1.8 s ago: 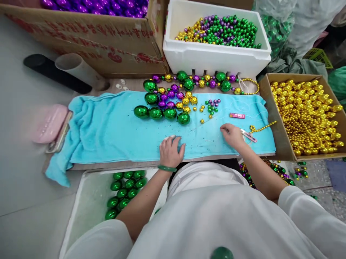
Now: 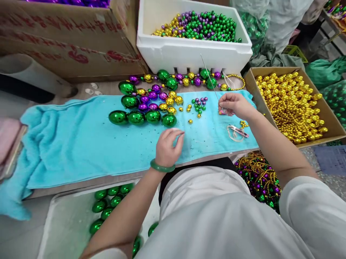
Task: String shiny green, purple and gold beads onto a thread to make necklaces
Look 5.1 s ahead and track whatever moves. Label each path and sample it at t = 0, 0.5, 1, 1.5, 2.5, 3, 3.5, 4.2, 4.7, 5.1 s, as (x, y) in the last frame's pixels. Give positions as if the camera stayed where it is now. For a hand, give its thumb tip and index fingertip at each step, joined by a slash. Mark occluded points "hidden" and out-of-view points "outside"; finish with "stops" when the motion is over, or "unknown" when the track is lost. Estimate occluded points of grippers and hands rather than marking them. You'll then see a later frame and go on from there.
long beading needle with thread: (210, 78) (222, 67) (251, 19) (240, 60) (226, 110) (214, 112) (214, 111) (216, 114) (208, 102) (200, 114)
small green bead: hidden hidden hidden hidden hidden (197, 93) (197, 93) (210, 103) (218, 114) (207, 119)
left hand: (183, 136)/(185, 133) (219, 100)/(222, 96) (238, 60)/(240, 65) (220, 84)/(220, 86) (205, 108)/(205, 109) (195, 93)/(197, 89) (194, 94)/(197, 88) (206, 102)/(204, 100) (160, 109)/(159, 109) (159, 101)/(156, 102)
right hand: (218, 105)/(221, 105) (226, 95)/(227, 94) (248, 35)/(251, 33) (284, 35)/(284, 31) (237, 110)/(235, 110) (229, 120)/(226, 122) (229, 119)/(226, 120) (224, 118)/(223, 120) (220, 117)/(220, 118) (214, 120)/(213, 122)

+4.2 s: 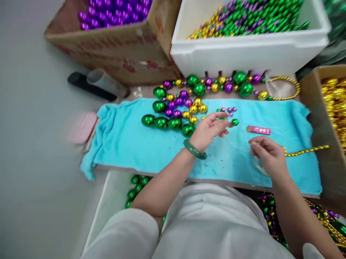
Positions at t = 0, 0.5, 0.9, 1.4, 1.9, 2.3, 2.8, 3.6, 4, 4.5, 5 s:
long beading needle with thread: (242, 134) (233, 118) (222, 133) (226, 129) (212, 148) (203, 149) (208, 146) (216, 143) (219, 141) (223, 141) (231, 120)
small green bead: (235, 122) (243, 137) (227, 142) (233, 139) (223, 159) (217, 161) (221, 158) (225, 151) (228, 150) (229, 148) (241, 141)
medium purple bead: hidden hidden hidden (156, 95) (157, 124) (163, 125) (168, 131) (194, 137) (200, 132) (208, 139) (237, 131)
left hand: (228, 124)/(227, 119) (181, 120)/(181, 118) (181, 111)/(178, 112) (156, 94)/(158, 86) (150, 124)/(159, 120) (161, 124)/(164, 119) (168, 132)/(164, 123) (195, 146)/(186, 120) (204, 142)/(195, 117) (214, 151)/(201, 123) (213, 137)/(216, 133)
right hand: (252, 144)/(250, 145) (245, 141)/(245, 142) (235, 146)/(234, 147) (236, 147)/(234, 147) (229, 168)/(227, 167) (224, 168)/(222, 168) (228, 166)/(225, 165) (228, 155)/(227, 155) (231, 155)/(230, 155) (231, 152)/(230, 151) (242, 147)/(241, 146)

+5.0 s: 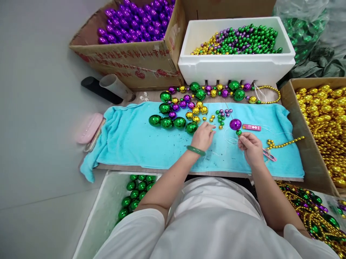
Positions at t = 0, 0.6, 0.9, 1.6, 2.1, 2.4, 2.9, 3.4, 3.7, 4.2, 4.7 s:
long beading needle with thread: (230, 115) (218, 129) (216, 130) (219, 123) (219, 124) (213, 128) (211, 128) (216, 132) (218, 134) (216, 135) (215, 135)
small green bead: (239, 132) (233, 142) (231, 143) (231, 140) (234, 141) (232, 144) (230, 143) (228, 142) (229, 144) (226, 147) (226, 147)
medium purple bead: (235, 124) (226, 135) (224, 137) (226, 133) (227, 134) (224, 138) (223, 137) (223, 138) (225, 140) (222, 141) (222, 142)
small gold bead: hidden (203, 117) (203, 119) (220, 127) (221, 127) (217, 131) (215, 131) (218, 134) (220, 136) (218, 138) (217, 138)
large green bead: (191, 128) hidden hidden (193, 129) (194, 123) (191, 116) (194, 117) (206, 127) (208, 128) (205, 128) (204, 128)
left hand: (215, 131)/(217, 128) (202, 118)/(203, 114) (202, 120)/(203, 115) (194, 123)/(193, 120) (197, 123)/(193, 117) (182, 109)/(194, 113) (188, 114)/(193, 113) (208, 135)/(203, 118) (210, 135)/(206, 119) (204, 133)/(203, 118) (205, 136)/(202, 117)
right hand: (240, 137)/(239, 137) (237, 146)/(236, 147) (236, 147)/(234, 148) (234, 144)/(233, 145) (237, 145)/(236, 146) (236, 147)/(235, 149) (234, 147)/(233, 148) (230, 145)/(230, 143) (230, 146)/(230, 138) (227, 147)/(227, 143) (226, 148)/(227, 142)

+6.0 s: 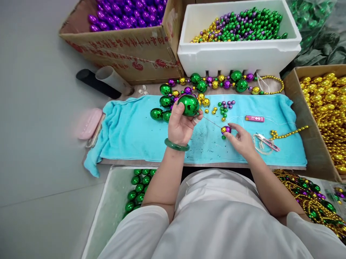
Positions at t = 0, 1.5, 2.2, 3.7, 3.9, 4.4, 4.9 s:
long beading needle with thread: (212, 122) (216, 128) (183, 96) hidden (263, 84) (244, 100) (230, 114)
large green bead: (189, 106) (192, 116) (210, 108) (214, 121) stops
left hand: (182, 102)/(188, 100) (197, 128)/(190, 103) (200, 103)/(204, 102) (218, 118)/(216, 115) (221, 103)/(222, 104) (225, 99)/(227, 99) (210, 90)/(214, 86)
right hand: (225, 133)/(226, 126) (221, 134)/(220, 134) (219, 115)/(219, 117) (298, 91)/(293, 94) (262, 118)/(260, 118) (253, 124)/(250, 123) (244, 130)/(241, 130)

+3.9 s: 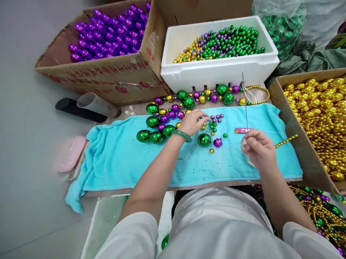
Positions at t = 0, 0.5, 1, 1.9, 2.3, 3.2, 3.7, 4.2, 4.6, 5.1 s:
long beading needle with thread: (245, 104) (230, 117) (219, 132) (218, 140) (224, 128) (227, 114) (219, 111) (212, 110) (213, 113) (211, 136)
small purple bead: hidden hidden (197, 111) (201, 128) (234, 138) (238, 131) (232, 122) (225, 116) (223, 116) (225, 141)
medium gold bead: hidden hidden hidden hidden (186, 131) (188, 128) (190, 132) (190, 140) (192, 140) (183, 135)
left hand: (210, 120)/(211, 121) (214, 114)/(216, 114) (195, 111)/(198, 107) (202, 131)/(198, 110) (202, 139)/(202, 133) (188, 132)/(189, 130) (187, 135)/(188, 133) (187, 136)/(188, 134) (191, 138)/(192, 136) (190, 138)/(184, 131)
right hand: (249, 139)/(247, 138) (243, 142)/(239, 140) (234, 148)/(231, 147) (231, 150)/(229, 150) (237, 143)/(236, 143) (240, 136)/(240, 136) (235, 126)/(235, 126) (228, 119)/(228, 120) (227, 120)/(226, 120) (229, 143)/(228, 144)

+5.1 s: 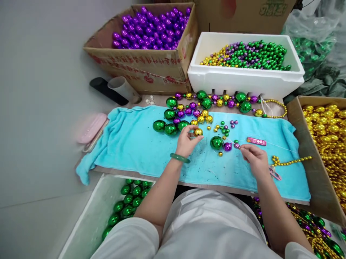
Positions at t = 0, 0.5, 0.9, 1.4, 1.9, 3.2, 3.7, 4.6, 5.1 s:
long beading needle with thread: (224, 139) (224, 145) (222, 144) (223, 144) (224, 144) (226, 147) (227, 133) (225, 134) (224, 134)
small purple bead: (237, 146) (237, 154) (236, 153) (235, 152) (236, 151) (232, 153) (239, 149) stops
medium gold bead: (198, 132) (199, 131) (200, 132) (207, 134) (208, 133) (215, 138) (234, 142) stops
left hand: (203, 137)/(198, 128) (205, 135)/(200, 125) (205, 137)/(202, 126) (208, 137)/(203, 124) (211, 140)/(207, 128) (221, 148)/(216, 132) (221, 122)/(225, 121) (211, 116)/(214, 114) (212, 119)/(211, 114)
right hand: (241, 149)/(240, 149) (242, 158)/(240, 158) (241, 157)/(239, 158) (241, 156)/(239, 156) (240, 155)/(239, 156) (235, 156)/(234, 156) (241, 151)/(240, 151) stops

